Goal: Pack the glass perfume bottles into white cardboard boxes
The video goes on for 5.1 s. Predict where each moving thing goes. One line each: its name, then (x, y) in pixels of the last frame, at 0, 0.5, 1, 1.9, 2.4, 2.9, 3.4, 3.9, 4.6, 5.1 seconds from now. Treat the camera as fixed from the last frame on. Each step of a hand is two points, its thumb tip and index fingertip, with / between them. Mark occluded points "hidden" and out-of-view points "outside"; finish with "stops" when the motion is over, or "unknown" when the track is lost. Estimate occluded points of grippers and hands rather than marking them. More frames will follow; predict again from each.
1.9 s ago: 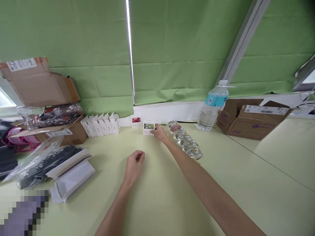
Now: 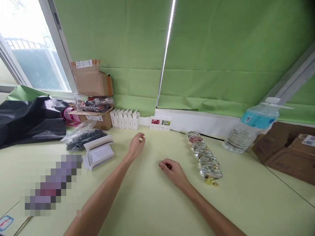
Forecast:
white box with yellow-on-black picture: (136, 120) (137, 121) (143, 128) (160, 151) (160, 151) (160, 151) (160, 151) (161, 151) (169, 144) (169, 144)
white folded cardboard insert: (100, 154) (100, 154) (100, 154) (100, 154) (100, 154) (100, 154) (102, 151) (132, 143) (168, 163) (166, 165)
left hand: (145, 139)/(145, 135) (138, 124)/(137, 119) (140, 126)/(138, 123) (132, 145)/(131, 142) (104, 149)/(102, 145) (98, 152)/(98, 149) (97, 138)/(99, 137) (119, 136)/(118, 134) (153, 167)/(155, 156) (160, 173)/(156, 155)
right hand: (162, 163)/(162, 169) (161, 164)/(162, 170) (161, 163)/(162, 169) (163, 162)/(163, 155) (162, 162)/(163, 155) (162, 162)/(163, 156) (162, 162)/(163, 157) (163, 163)/(164, 154) (171, 169)/(165, 166) (174, 170)/(165, 164)

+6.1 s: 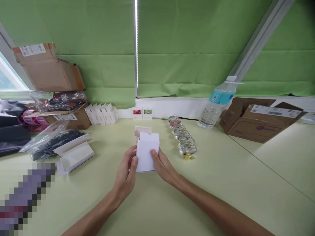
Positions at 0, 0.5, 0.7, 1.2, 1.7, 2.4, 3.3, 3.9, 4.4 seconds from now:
white box with yellow-on-black picture: (140, 132) (140, 132) (140, 132) (140, 132) (143, 143) stops
white folded cardboard insert: (147, 153) (147, 152) (147, 152) (156, 138) (145, 122) (148, 124) (144, 126) (144, 133) (143, 136)
left hand: (138, 159)/(137, 147) (138, 155)/(139, 146) (138, 155)/(140, 146) (134, 147)/(135, 139) (143, 139)/(142, 132) (144, 141)/(139, 135) (141, 142)/(138, 136) (140, 142)/(136, 133) (139, 142)/(139, 134)
right hand: (153, 150)/(146, 145) (154, 148)/(147, 145) (154, 148)/(147, 143) (160, 136)/(156, 137) (149, 118)/(147, 119) (149, 123)/(150, 122) (150, 124)/(153, 127) (151, 124)/(150, 126) (150, 137)/(144, 137)

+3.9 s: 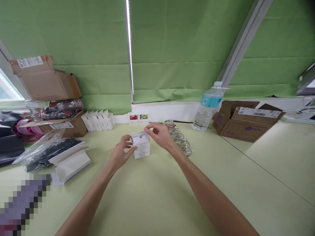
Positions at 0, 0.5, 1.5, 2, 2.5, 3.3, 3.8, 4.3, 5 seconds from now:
round glass perfume bottle: (186, 151) (186, 151) (186, 151) (184, 153) (172, 158) (160, 164) stops
small gold collar ring: hidden hidden hidden hidden hidden (188, 160) (185, 157) (162, 156) (161, 158)
left hand: (136, 147)/(132, 139) (136, 147)/(135, 139) (153, 167)/(154, 167) (158, 173)/(159, 177) (159, 169)/(159, 164) stops
right hand: (146, 129)/(145, 131) (145, 142)/(140, 142) (192, 152)/(189, 145) (190, 154)/(186, 149) (178, 158)/(174, 153) (189, 159)/(187, 158) (185, 157)/(185, 159) (164, 157)/(158, 155) (162, 161)/(161, 161)

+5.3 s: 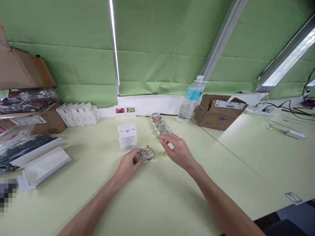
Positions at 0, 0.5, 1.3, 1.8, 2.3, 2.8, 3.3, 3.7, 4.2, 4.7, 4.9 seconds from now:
white box with yellow-on-black picture: (127, 138) (127, 138) (127, 138) (127, 138) (127, 138) (128, 139) (132, 144) stops
white folded cardboard insert: (127, 133) (127, 133) (127, 133) (127, 133) (127, 133) (128, 133) (131, 137) (133, 140) stops
round glass perfume bottle: (146, 155) (146, 154) (143, 156) (147, 154) (146, 154) (147, 156) (145, 141) (131, 126) (127, 131) (133, 133) (134, 133)
gold perfume cap: (166, 153) (164, 144) (147, 147) (148, 148) (148, 148) (149, 149) (159, 133) (143, 119) (137, 123) (138, 126) (138, 127)
left hand: (144, 159)/(144, 153) (144, 158)/(144, 153) (144, 158)/(144, 154) (144, 159)/(144, 154) (144, 160)/(144, 153) (122, 139)/(124, 132) (126, 143)/(130, 143) (129, 146)/(133, 143) (130, 145)/(132, 145) (129, 145)/(131, 144) (129, 145)/(130, 143)
right hand: (162, 142)/(157, 141) (161, 147)/(160, 146) (148, 152)/(143, 143) (152, 156)/(146, 146) (149, 156)/(145, 145) (148, 157)/(151, 156) (153, 142)/(154, 140) (137, 128)/(138, 126) (133, 131)/(133, 127) (137, 135)/(138, 133) (137, 135)/(139, 134)

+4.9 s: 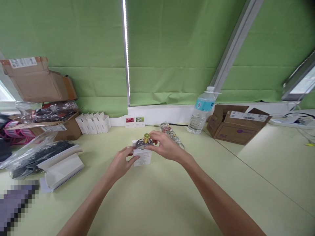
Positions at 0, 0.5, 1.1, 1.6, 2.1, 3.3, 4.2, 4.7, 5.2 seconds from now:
round glass perfume bottle: (143, 145) (141, 146) (139, 147) (137, 149) (137, 149) hidden hidden hidden hidden
gold perfume cap: (147, 138) (145, 141) (145, 142) (144, 144) (144, 144) hidden hidden hidden hidden
left hand: (138, 156)/(139, 154) (138, 156)/(136, 141) (138, 157)/(137, 143) (138, 157)/(137, 143) (138, 156)/(137, 143) (137, 156)/(135, 147) (135, 153)/(137, 147) (135, 154)/(137, 150) (134, 153)/(138, 148)
right hand: (146, 147)/(148, 146) (145, 149)/(145, 147) (143, 147)/(146, 149) (141, 145)/(146, 151) (141, 147)/(141, 147) (150, 146)/(149, 151) (150, 146)/(148, 134) (147, 148)/(144, 149) (147, 148)/(144, 150)

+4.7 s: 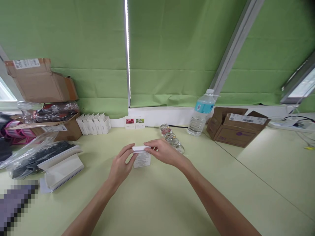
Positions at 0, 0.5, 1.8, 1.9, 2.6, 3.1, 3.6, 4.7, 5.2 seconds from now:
white box with yellow-on-black picture: (142, 158) (142, 158) (141, 158) (141, 158) (139, 154) (139, 154) (132, 137) (129, 124) (129, 124)
left hand: (135, 156)/(138, 151) (135, 155)/(138, 149) (135, 157)/(139, 151) (136, 157)/(139, 152) (134, 158)/(134, 147) (136, 158)/(134, 153) (129, 152)/(130, 155) (121, 145)/(125, 152) (110, 144)/(115, 153)
right hand: (147, 150)/(144, 151) (148, 149)/(144, 152) (147, 155)/(144, 148) (148, 157)/(144, 148) (139, 168)/(139, 155) (145, 161)/(144, 154) (137, 142)/(138, 137) (115, 132)/(116, 133) (99, 130)/(100, 125)

